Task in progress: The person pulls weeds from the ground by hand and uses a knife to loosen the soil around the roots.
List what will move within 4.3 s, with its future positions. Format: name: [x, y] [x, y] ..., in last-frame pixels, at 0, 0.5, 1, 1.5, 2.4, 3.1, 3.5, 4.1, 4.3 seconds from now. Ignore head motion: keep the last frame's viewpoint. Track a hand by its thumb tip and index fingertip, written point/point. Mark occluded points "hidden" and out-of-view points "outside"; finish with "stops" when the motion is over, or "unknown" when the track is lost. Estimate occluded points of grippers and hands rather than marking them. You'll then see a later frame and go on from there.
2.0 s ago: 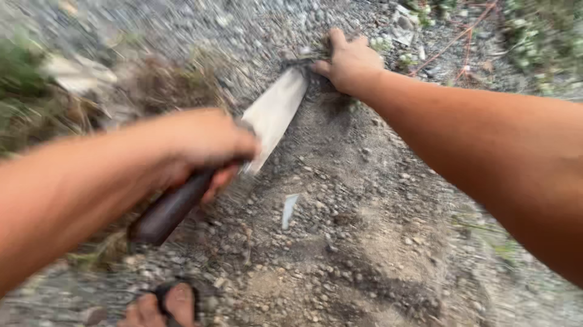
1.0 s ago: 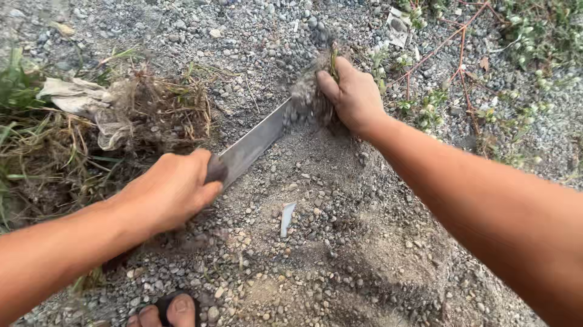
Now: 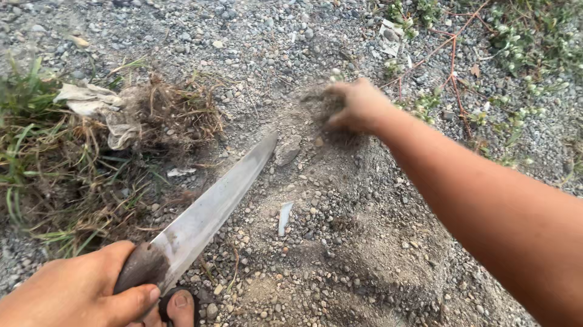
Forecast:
large knife with dark handle: [193, 229] [188, 236] [187, 238] [220, 203] [259, 188] [323, 200] [314, 187] [364, 213] [350, 222]
weed clump with thick brown roots: [332, 114] [311, 98] [145, 81] outside stops
left hand: [147, 294]/[137, 279] [146, 303]/[133, 287] [137, 312]/[127, 297] [173, 262]/[165, 245] [227, 182]/[217, 179] [323, 214]/[311, 212] [304, 198]/[303, 184] [373, 228]/[368, 222] [359, 233]/[355, 236]
right hand: [331, 129]/[330, 98] [301, 108]/[292, 100] [180, 55]/[178, 20] [338, 146]/[337, 146] [428, 199]/[455, 196] [456, 202]/[457, 212] [454, 210]/[454, 220] [460, 209]/[450, 219] [469, 215]/[457, 223]

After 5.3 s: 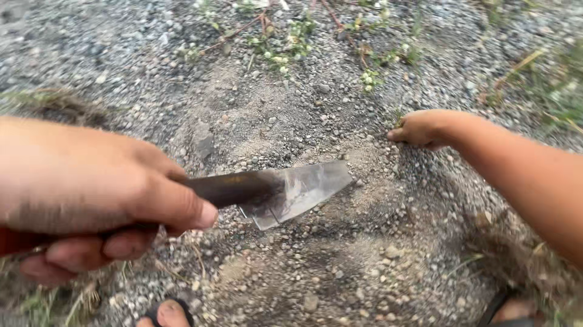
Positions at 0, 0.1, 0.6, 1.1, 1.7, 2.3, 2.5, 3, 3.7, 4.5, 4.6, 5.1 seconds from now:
large knife with dark handle: [260, 193] [281, 186] [305, 203] [322, 217] [287, 221] [279, 214] [299, 214] [311, 204] [282, 199] [321, 180] [324, 184] [314, 191]
bunch of small grass tufts: [401, 125] [388, 118] [371, 146] [363, 154] [375, 138] [389, 140] [395, 133] [396, 134] [407, 128] [411, 136] [419, 137] [432, 133]
left hand: [193, 213]/[158, 219] [248, 198]/[208, 229] [293, 223]/[270, 235] [309, 240]/[295, 248] [264, 247]/[257, 244] [255, 236]/[251, 220] [281, 241]/[270, 232] [300, 226]/[284, 224] [277, 219]/[263, 211] [326, 195]/[309, 199] [331, 196]/[321, 200] [320, 204]/[306, 193]
right hand: [386, 132]/[401, 138] [381, 132]/[400, 139] [366, 162]/[386, 157] [363, 165]/[373, 163] [366, 149]/[383, 153] [388, 153]/[398, 158] [391, 143]/[404, 148] [386, 146]/[406, 149] [393, 142]/[410, 151] [405, 123]/[403, 132] [412, 127]/[409, 135] [427, 119]/[430, 129]

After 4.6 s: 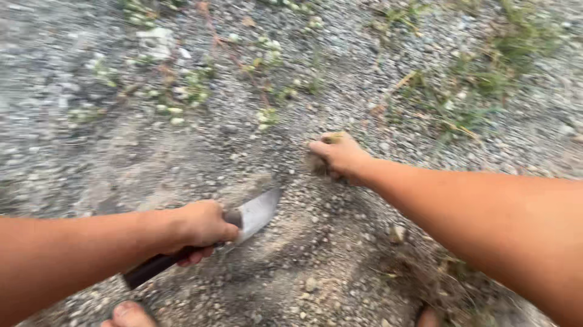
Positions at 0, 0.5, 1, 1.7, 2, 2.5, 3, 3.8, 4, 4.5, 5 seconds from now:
large knife with dark handle: [228, 225] [227, 231] [179, 232] [234, 217] [181, 261] [265, 257] [199, 279] [244, 242] [205, 259] [274, 234] [245, 230]
bunch of small grass tufts: [321, 156] [330, 151] [367, 142] [368, 183] [369, 177] [368, 166] [380, 164] [387, 134] [393, 126] [397, 131] [405, 108]
left hand: [236, 235]/[227, 242] [232, 244]/[222, 234] [152, 250]/[143, 246] [222, 235]/[218, 220] [165, 265]/[154, 270] [272, 260]/[273, 267] [199, 288]/[190, 293] [237, 264]/[230, 250] [201, 275]/[198, 276] [282, 242]/[283, 243] [231, 250]/[221, 238]
right hand: [312, 148]/[312, 156] [322, 138]/[326, 147] [350, 142]/[370, 145] [353, 170]/[362, 181] [347, 163]/[369, 183] [356, 158]/[364, 170] [364, 152]/[375, 161] [372, 137]/[380, 139] [381, 129]/[384, 137] [388, 132]/[389, 138] [389, 103]/[390, 113]

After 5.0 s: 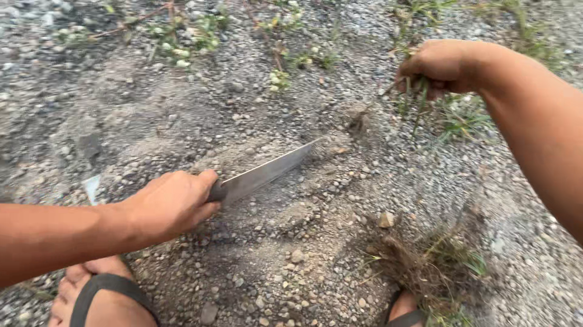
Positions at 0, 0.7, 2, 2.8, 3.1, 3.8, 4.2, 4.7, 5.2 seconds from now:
large knife with dark handle: [232, 188] [224, 182] [195, 219] [148, 185] [144, 168] [223, 120] [196, 156] [250, 125] [236, 178]
bunch of small grass tufts: [414, 86] [337, 106] [327, 114] [320, 86] [350, 56] [348, 68] [343, 59] [357, 45] [338, 56]
left hand: [216, 207]/[205, 193] [236, 189]/[237, 186] [209, 236]/[209, 229] [126, 220]/[112, 210] [138, 185]/[121, 194] [213, 138]/[201, 128] [213, 161]/[196, 174] [243, 140]/[234, 130] [241, 199]/[236, 201]
right hand: [400, 78]/[398, 89] [332, 117]/[336, 110] [327, 115]/[326, 101] [305, 87]/[309, 89] [344, 56]/[344, 59] [345, 50]/[349, 43] [342, 62]/[343, 51] [362, 18]/[364, 22] [318, 51]/[327, 45]

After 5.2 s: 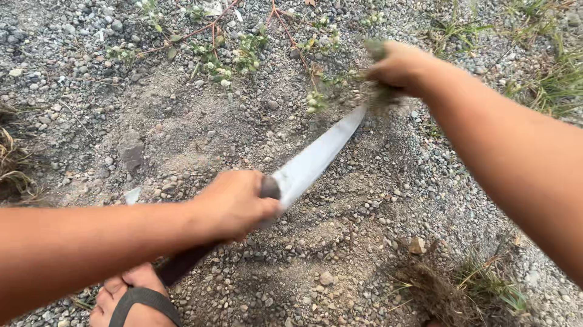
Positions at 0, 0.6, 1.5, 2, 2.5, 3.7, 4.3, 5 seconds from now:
large knife with dark handle: [273, 191] [311, 214] [354, 227] [320, 222] [355, 215] [364, 200] [389, 212] [399, 224]
bunch of small grass tufts: [381, 82] [114, 117] stops
long-bladed grass clump with roots: [504, 127] [504, 127] [504, 127] [504, 127] [504, 127] outside outside outside
left hand: [277, 212]/[271, 213] [326, 223]/[320, 230] [366, 233]/[356, 232] [325, 230]/[319, 243] [365, 226]/[353, 220] [373, 211]/[364, 207] [392, 218]/[366, 219] [407, 237]/[388, 226]
right hand: [362, 77]/[371, 71] [361, 77]/[367, 80] [426, 152]/[444, 159] [428, 152]/[451, 167] [430, 159]/[441, 166] [462, 152]/[471, 155] [470, 155]/[474, 162] [477, 154]/[478, 165]

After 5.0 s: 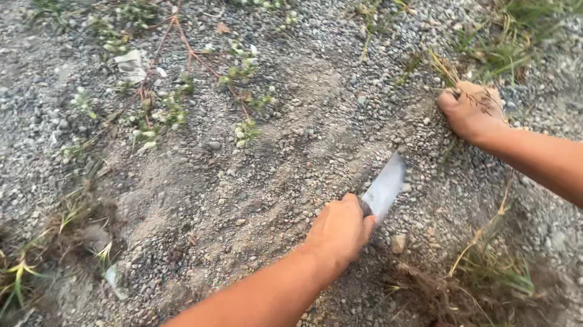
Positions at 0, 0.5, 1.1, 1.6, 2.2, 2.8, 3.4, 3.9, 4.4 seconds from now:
large knife with dark handle: [366, 211] [350, 203] [361, 210] [372, 210] [356, 213] [346, 207] [188, 221] [248, 209] [272, 221]
long-bladed grass clump with roots: [455, 89] [452, 98] [451, 100] [451, 101] [421, 109] [401, 84] [242, 71] [59, 118] outside
left hand: [376, 222]/[359, 217] [356, 213]/[346, 219] [371, 218]/[350, 216] [378, 223]/[371, 217] [367, 223]/[346, 219] [346, 226]/[328, 217] [169, 249]/[162, 245] [244, 235]/[247, 235] [265, 253]/[264, 253]
right hand: [442, 97]/[453, 105] [435, 96]/[441, 97] [445, 94]/[457, 100] [446, 95]/[459, 102] [435, 79]/[444, 85] [413, 45]/[408, 52] [236, 35]/[240, 41] [63, 87]/[80, 97] outside

